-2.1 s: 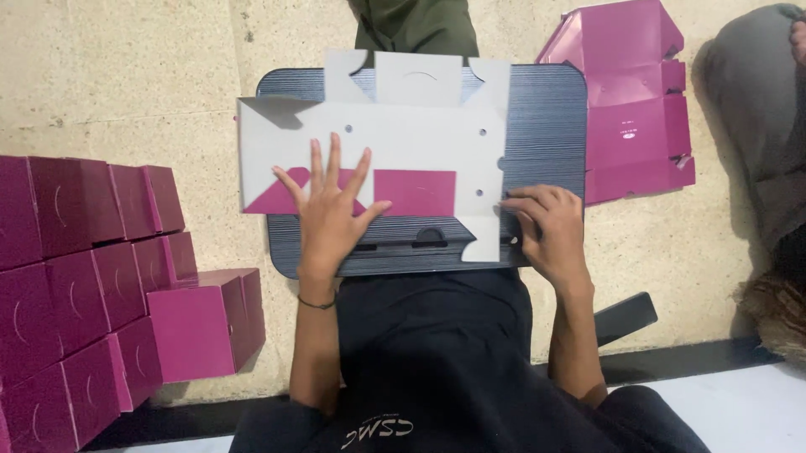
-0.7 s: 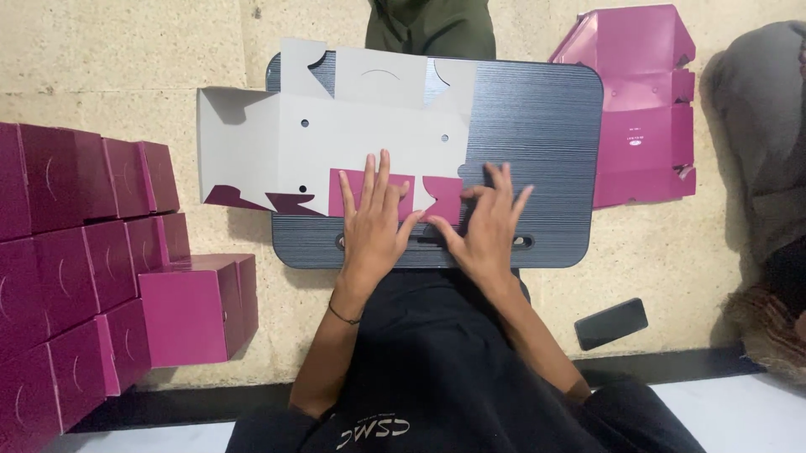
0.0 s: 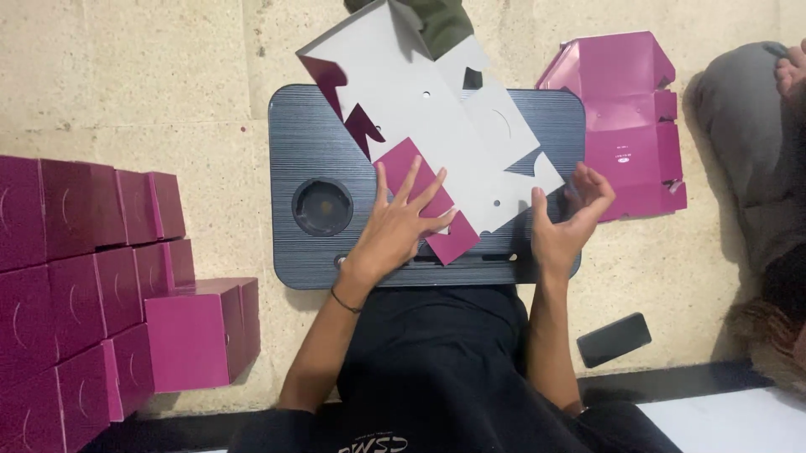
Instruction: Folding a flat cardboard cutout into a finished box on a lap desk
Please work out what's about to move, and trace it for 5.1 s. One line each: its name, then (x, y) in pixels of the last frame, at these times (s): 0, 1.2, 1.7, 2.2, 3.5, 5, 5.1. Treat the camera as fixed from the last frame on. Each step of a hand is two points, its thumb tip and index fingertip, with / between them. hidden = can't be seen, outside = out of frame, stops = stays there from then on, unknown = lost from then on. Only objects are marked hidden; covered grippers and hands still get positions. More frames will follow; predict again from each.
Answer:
magenta cardboard box cutout: (428, 132) (471, 121) (532, 212) (523, 189) (527, 184) (474, 190) (464, 189)
left hand: (421, 232)/(454, 219) (431, 224)/(432, 203) (421, 205)/(416, 198) (446, 237)/(435, 208) (441, 225)/(443, 198) (377, 227)/(379, 203) (376, 233)/(389, 215)
right hand: (533, 187)/(593, 172) (509, 219)/(509, 220) (441, 258)/(450, 260) (443, 214)/(447, 211) (468, 230)/(477, 225) (464, 233)/(473, 230) (458, 229)/(474, 221)

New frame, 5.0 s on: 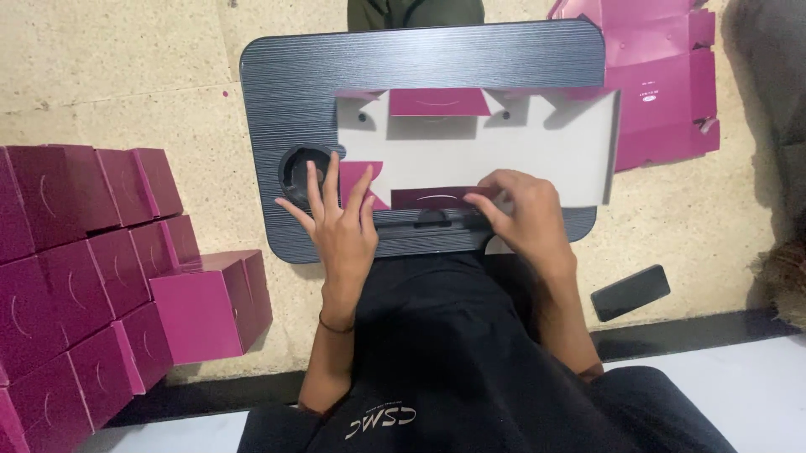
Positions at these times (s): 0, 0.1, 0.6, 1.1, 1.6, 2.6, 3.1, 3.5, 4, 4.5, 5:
magenta cardboard box cutout: (476, 148) (466, 148) (463, 150) (465, 151) (467, 151) (401, 150) (394, 146) (394, 144) (394, 143) (395, 140) (390, 99)
left hand: (372, 196)/(372, 170) (371, 202)/(383, 183) (403, 197)/(381, 165) (403, 197)/(386, 168) (401, 194)/(388, 164) (352, 197)/(379, 175) (399, 209)/(414, 178) (413, 213)/(413, 189) (416, 194)/(402, 164) (416, 190)/(402, 163) (401, 160)/(416, 117)
right hand: (467, 197)/(477, 194) (460, 193)/(478, 183) (448, 205)/(461, 203) (414, 209)/(422, 206) (439, 210)/(465, 209) (459, 244)/(457, 212) (444, 238)/(441, 205) (444, 217)/(446, 209) (433, 200)/(454, 198) (418, 204)/(439, 197) (475, 188)/(468, 195)

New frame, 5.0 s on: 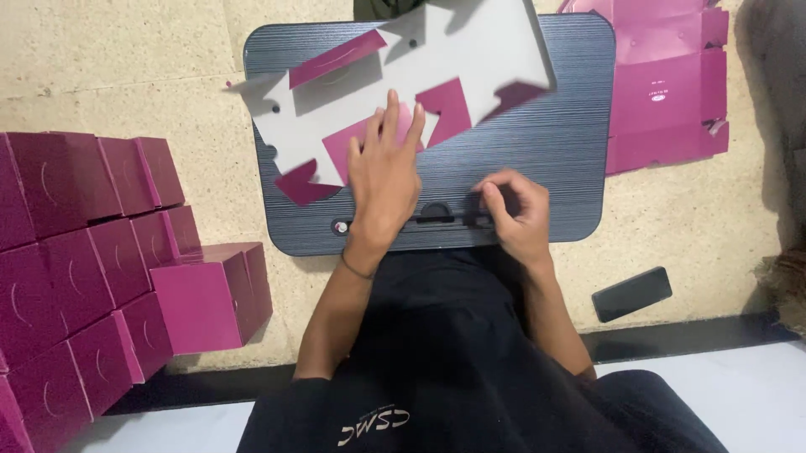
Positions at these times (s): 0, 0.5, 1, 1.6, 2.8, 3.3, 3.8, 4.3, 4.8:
magenta cardboard box cutout: (397, 91) (385, 87) (382, 85) (410, 91) (349, 124) (353, 127) (345, 126) (349, 132) (384, 166)
left hand: (406, 154)/(423, 109) (436, 110)/(416, 68) (429, 118)/(423, 101) (367, 197)/(355, 167) (398, 177)/(381, 177) (414, 190)/(408, 188) (406, 185)/(397, 185) (416, 195)/(412, 195) (345, 227)/(316, 205)
right hand: (481, 183)/(474, 191) (411, 248)/(452, 211) (395, 222)/(429, 198) (543, 155)/(538, 147) (463, 182)/(469, 187) (450, 185)/(455, 194) (464, 178)/(460, 178) (458, 181)/(452, 180) (513, 213)/(512, 224)

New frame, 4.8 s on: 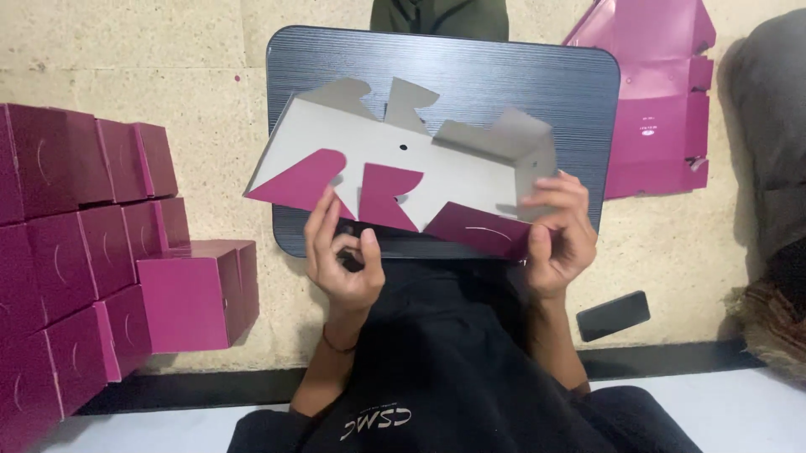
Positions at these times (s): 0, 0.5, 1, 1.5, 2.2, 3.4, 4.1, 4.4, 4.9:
magenta cardboard box cutout: (409, 170) (412, 188) (408, 180) (413, 174) (423, 171) (422, 240) (543, 152) (499, 161) (485, 156)
left hand: (364, 227)/(338, 202) (374, 221)/(358, 200) (431, 232)/(419, 207) (427, 224)/(418, 200) (462, 256)/(465, 225) (331, 300)/(322, 264) (380, 240)/(359, 189) (452, 286)/(450, 254) (422, 242)/(423, 211)
right hand: (533, 225)/(526, 235) (533, 227)/(527, 237) (500, 236)/(499, 247) (502, 236)/(499, 251) (500, 236)/(498, 249) (509, 273)/(498, 247) (526, 234)/(525, 246) (496, 251)/(479, 252) (480, 235)/(493, 225)

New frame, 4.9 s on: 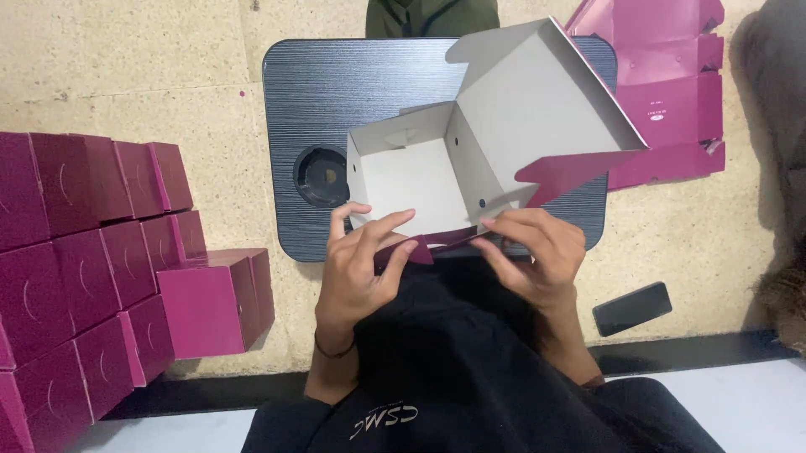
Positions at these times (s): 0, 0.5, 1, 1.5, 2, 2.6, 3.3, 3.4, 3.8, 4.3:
magenta cardboard box cutout: (472, 154) (459, 144) (464, 141) (463, 140) (467, 138) (460, 119) (476, 109) (476, 109) (472, 121) (473, 129)
left hand: (416, 241)/(414, 212) (425, 241)/(425, 216) (434, 257)/(423, 256) (408, 227)/(400, 249) (425, 223)/(419, 233) (466, 241)/(467, 222) (371, 91)/(367, 52) (391, 89)/(381, 27) (418, 112)/(407, 55) (417, 140)/(406, 69)
right hand: (472, 232)/(483, 222) (465, 226)/(452, 225) (469, 224)/(453, 227) (465, 222)/(448, 226) (461, 223)/(446, 228) (482, 203)/(487, 198) (574, 118)/(602, 70) (558, 121)/(588, 59) (550, 121)/(545, 94) (547, 125)/(553, 92)

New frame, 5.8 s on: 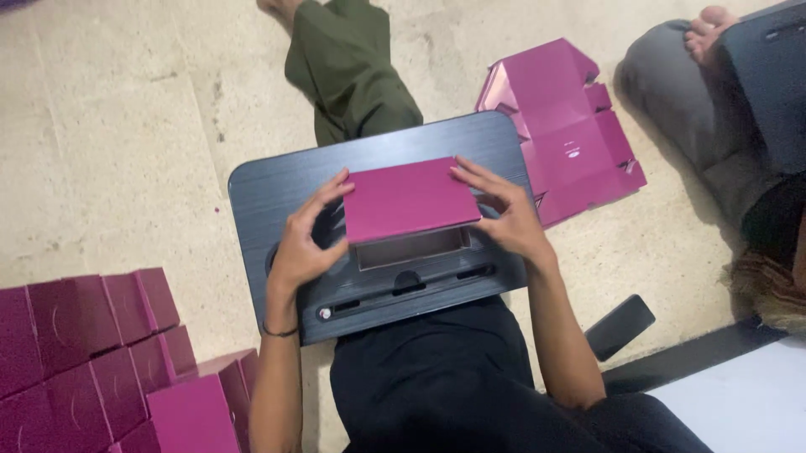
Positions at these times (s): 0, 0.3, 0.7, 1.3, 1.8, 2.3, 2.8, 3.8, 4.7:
magenta cardboard box cutout: (411, 208) (412, 213) (411, 215) (404, 215) (405, 216) (409, 216) (401, 211) (401, 215) (392, 231)
left hand: (361, 240)/(355, 186) (352, 256)/(350, 201) (365, 267)/(362, 257) (358, 273)/(356, 268) (357, 270)/(351, 257) (362, 266)/(357, 260) (359, 267)/(359, 266) (359, 270)/(342, 259) (372, 294)/(317, 252)
right hand: (450, 227)/(452, 168) (472, 238)/(471, 188) (476, 237)/(475, 221) (469, 240)/(464, 237) (469, 241)/(465, 237) (470, 248)/(466, 236) (467, 242)/(465, 231) (473, 238)/(469, 229) (457, 242)/(456, 203)

